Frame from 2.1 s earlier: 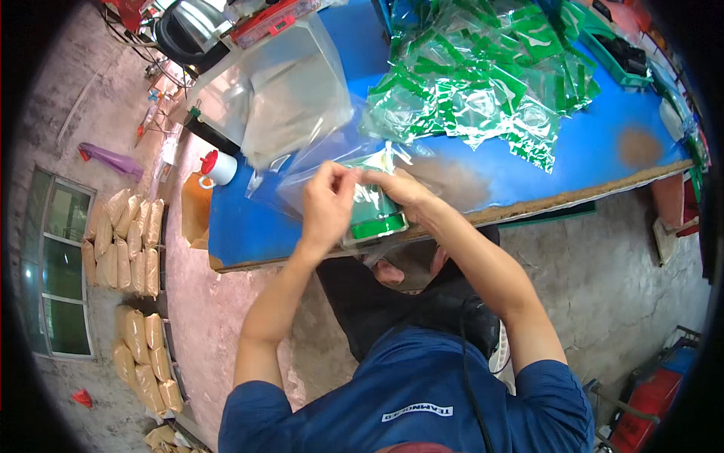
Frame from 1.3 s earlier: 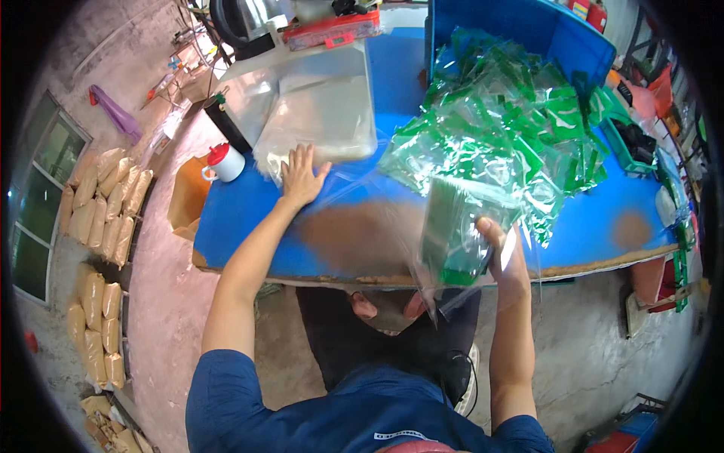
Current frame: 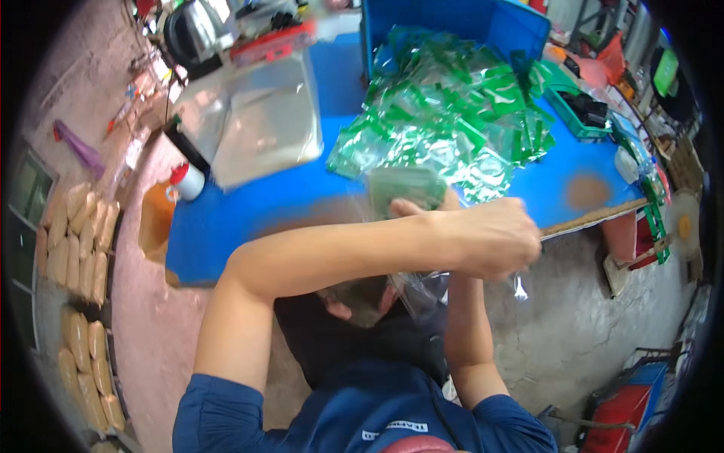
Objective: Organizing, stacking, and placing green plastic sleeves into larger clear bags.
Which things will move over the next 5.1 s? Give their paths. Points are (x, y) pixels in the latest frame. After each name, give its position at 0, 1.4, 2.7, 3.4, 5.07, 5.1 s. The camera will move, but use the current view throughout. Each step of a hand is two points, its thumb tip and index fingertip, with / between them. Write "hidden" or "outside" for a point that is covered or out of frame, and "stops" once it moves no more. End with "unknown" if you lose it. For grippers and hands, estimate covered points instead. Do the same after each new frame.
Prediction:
stack of green plastic sleeves: (405, 193) (352, 240) (312, 226) (317, 232) (286, 234) (286, 234)
large clear plastic bag: (428, 277) (377, 263) (327, 259) (325, 265) (293, 257) (293, 257)
left hand: (504, 262)/(499, 254) (293, 226)/(330, 223) (250, 218)/(248, 212) (302, 252)/(304, 223) (178, 173)/(168, 186) (177, 174)/(168, 186)
right hand: (397, 203)/(400, 188) (370, 184)/(344, 214) (331, 243)/(320, 255) (376, 161)/(385, 152) (388, 182)/(395, 161) (386, 182)/(393, 161)

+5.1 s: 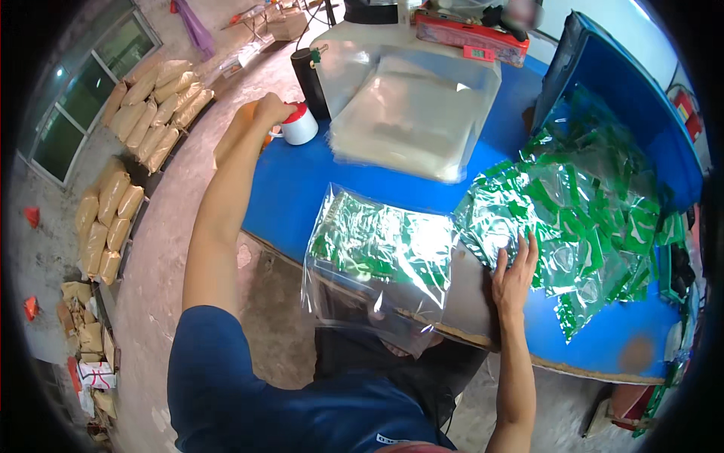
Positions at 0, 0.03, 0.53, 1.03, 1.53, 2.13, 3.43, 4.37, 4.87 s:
red mug lid: (295, 112) (293, 113) (281, 89) (315, 161) (319, 166) stops
steel electric kettle: (373, 7) (373, 7) (373, 7) (373, 7) outside outside (233, 148) (225, 150) (223, 148)
left hand: (295, 107)/(278, 113) (293, 107)/(277, 114) (278, 97)/(281, 98) (301, 165)/(304, 166) outside outside (237, 86)/(221, 107) (236, 86)/(217, 103) (239, 86)/(218, 101)

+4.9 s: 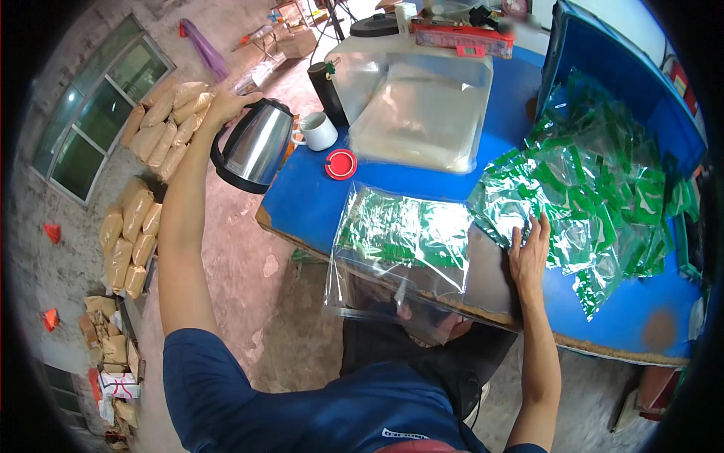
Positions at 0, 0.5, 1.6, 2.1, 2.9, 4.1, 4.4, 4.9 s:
steel electric kettle: (256, 145) (256, 143) (256, 142) (255, 143) (255, 141) (255, 137) (245, 74) outside
left hand: (261, 96)/(243, 111) (263, 92)/(245, 106) (266, 92)/(247, 103) (266, 92)/(248, 102) (265, 89)/(247, 102) (239, 90)/(233, 108) (203, 38)/(202, 61) outside

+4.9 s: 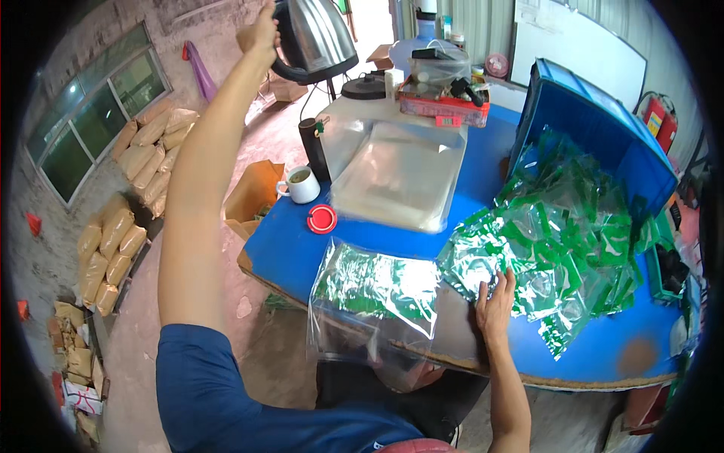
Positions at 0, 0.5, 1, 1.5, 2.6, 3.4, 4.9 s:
red mug lid: (321, 219) (321, 219) (321, 219) (321, 219) (330, 215) (296, 163) (303, 173)
steel electric kettle: (313, 37) (361, 43) (375, 53) (376, 60) stops
black thermos bottle: (315, 152) (315, 152) (315, 152) (315, 152) (315, 152) (315, 152) (286, 120)
black thermos cap: (309, 128) (309, 128) (309, 128) (309, 128) (309, 128) (309, 128) (275, 99)
left hand: (267, 5)/(271, 21) (341, 11)/(332, 31) (361, 16)/(353, 30) (307, 151)/(303, 161) (343, 232)/(320, 209) (312, 168)/(291, 158) (298, 109)/(290, 101)
right hand: (485, 284)/(500, 271) (486, 288)/(502, 275) (489, 291)/(504, 278) (489, 286)/(503, 272) (494, 287)/(508, 273) (493, 288)/(507, 275) (424, 231)/(434, 193)

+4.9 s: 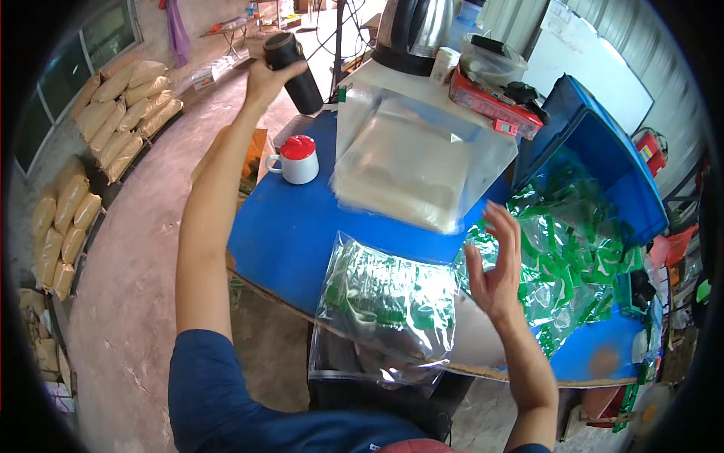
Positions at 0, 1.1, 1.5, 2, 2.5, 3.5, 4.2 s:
black thermos bottle: (297, 79) (238, 356) (244, 370) (124, 401) (156, 427) (328, 121) (328, 125)
black thermos cap: (282, 50) (230, 324) (240, 308) (304, 293) (357, 277) (441, 267) (347, 208)
left hand: (303, 67)/(292, 56) (262, 354)/(230, 327) (264, 390)/(227, 354) (111, 397)/(114, 389) (124, 411)/(133, 424) (341, 115)/(316, 89) (379, 29)/(362, 20)
right hand: (468, 244)/(490, 208) (216, 345)/(224, 306) (266, 337)/(209, 283) (321, 314)/(284, 253) (363, 297)/(340, 239) (427, 276)/(436, 245) (342, 219)/(356, 191)

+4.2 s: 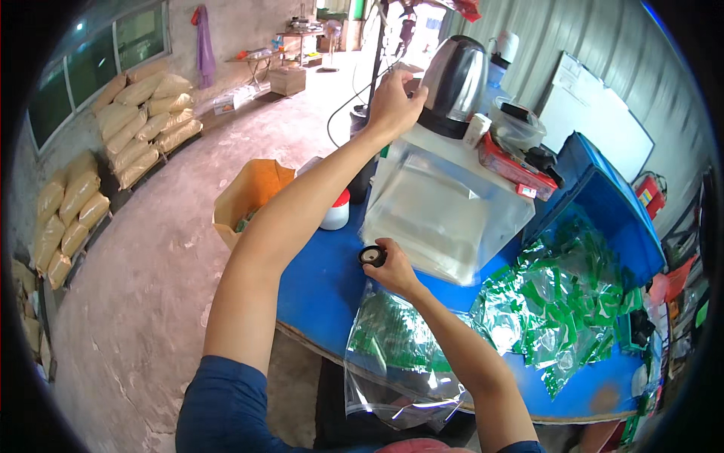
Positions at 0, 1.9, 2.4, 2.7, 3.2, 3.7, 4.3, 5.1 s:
steel electric kettle: (452, 83) (299, 139) (306, 136) (302, 128) (302, 124) (303, 121) (307, 123) (310, 124)
left hand: (421, 88)/(404, 76) (315, 81)/(293, 98) (344, 91)/(326, 91) (342, 87)/(321, 86) (348, 83)/(325, 85) (352, 84)/(326, 85) (354, 85)/(322, 84) (357, 88)/(324, 86)
right hand: (366, 267)/(380, 241) (507, 370)/(515, 363) stops

